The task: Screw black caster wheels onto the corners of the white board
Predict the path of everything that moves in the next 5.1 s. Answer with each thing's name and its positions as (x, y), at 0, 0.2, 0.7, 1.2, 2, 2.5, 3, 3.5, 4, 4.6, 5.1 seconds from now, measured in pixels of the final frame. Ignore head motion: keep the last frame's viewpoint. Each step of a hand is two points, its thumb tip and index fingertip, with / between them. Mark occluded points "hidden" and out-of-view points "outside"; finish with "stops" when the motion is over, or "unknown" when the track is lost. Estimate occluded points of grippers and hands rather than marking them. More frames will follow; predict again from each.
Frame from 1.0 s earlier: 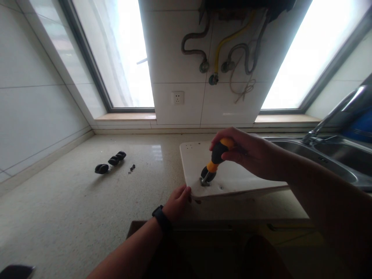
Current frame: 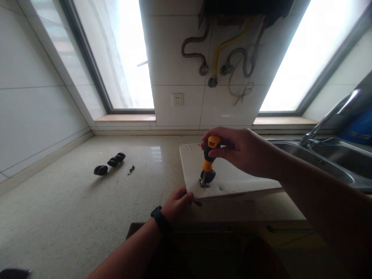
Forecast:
orange and black screwdriver: (209, 158) (210, 157) (213, 154) (210, 157) (230, 156) (232, 152) (230, 158) (227, 161) (222, 155) (221, 153) (224, 155)
right hand: (206, 153)/(202, 144) (201, 151)/(212, 143) (207, 144)/(205, 132) (207, 152)/(206, 144) (232, 152)/(230, 137) (237, 147)/(238, 135) (232, 151)/(232, 143) (232, 159)/(227, 149) (219, 151)/(217, 136) (225, 146)/(218, 138) (217, 138)/(225, 139)

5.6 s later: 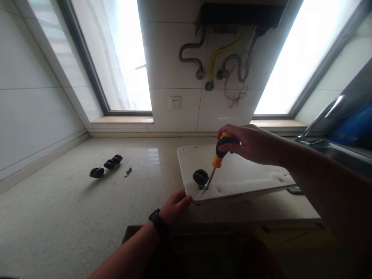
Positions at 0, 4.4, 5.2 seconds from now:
orange and black screwdriver: (219, 156) (326, 211) (315, 209)
white board: (229, 172) (242, 174) (225, 173)
black caster wheel: (201, 177) (198, 153) (191, 139)
left hand: (191, 196)/(195, 201) (247, 203)/(250, 215) (214, 206)/(210, 205)
right hand: (217, 147)/(218, 141) (320, 188)/(320, 195) (310, 187)/(309, 192)

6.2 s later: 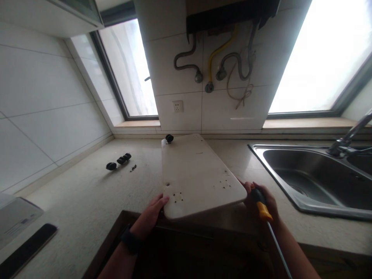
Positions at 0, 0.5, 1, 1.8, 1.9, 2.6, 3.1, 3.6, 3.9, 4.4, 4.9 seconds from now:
orange and black screwdriver: (264, 213) (272, 224) (268, 219) (263, 212) (262, 211) (258, 212) (255, 212) stops
black caster wheel: (169, 139) (176, 137) stops
black caster wheel: (111, 166) (111, 166) (111, 166) (111, 166) (111, 165) (114, 164) (152, 169) (163, 181) stops
left hand: (169, 195)/(175, 197) (166, 190)/(172, 191) (165, 187)/(171, 190) (114, 168)/(106, 165) (116, 165)/(106, 164) (114, 165)/(112, 161) (150, 171)/(154, 163) (165, 186)/(170, 176) (165, 188)/(170, 177) (166, 190)/(170, 178) (164, 183)/(167, 174)
right hand: (253, 183)/(255, 189) (258, 189)/(262, 197) unknown

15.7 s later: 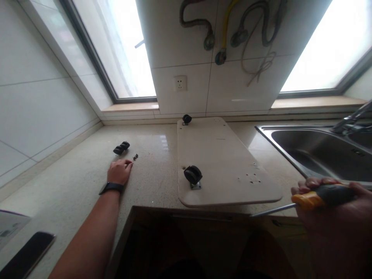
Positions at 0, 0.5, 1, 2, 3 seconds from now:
orange and black screwdriver: (311, 200) (290, 199) (279, 198) (289, 220) (281, 193)
small dark screw: (132, 163) (145, 159) (187, 192) (200, 216) (202, 198)
left hand: (133, 164)/(131, 164) (145, 157)/(146, 156) (185, 195)/(189, 186) (199, 217)/(210, 204) (185, 198)/(190, 190)
right hand: (345, 184)/(334, 185) (318, 185)/(315, 183) (315, 191)/(314, 188) (321, 218)/(353, 211) (297, 198)/(343, 174)

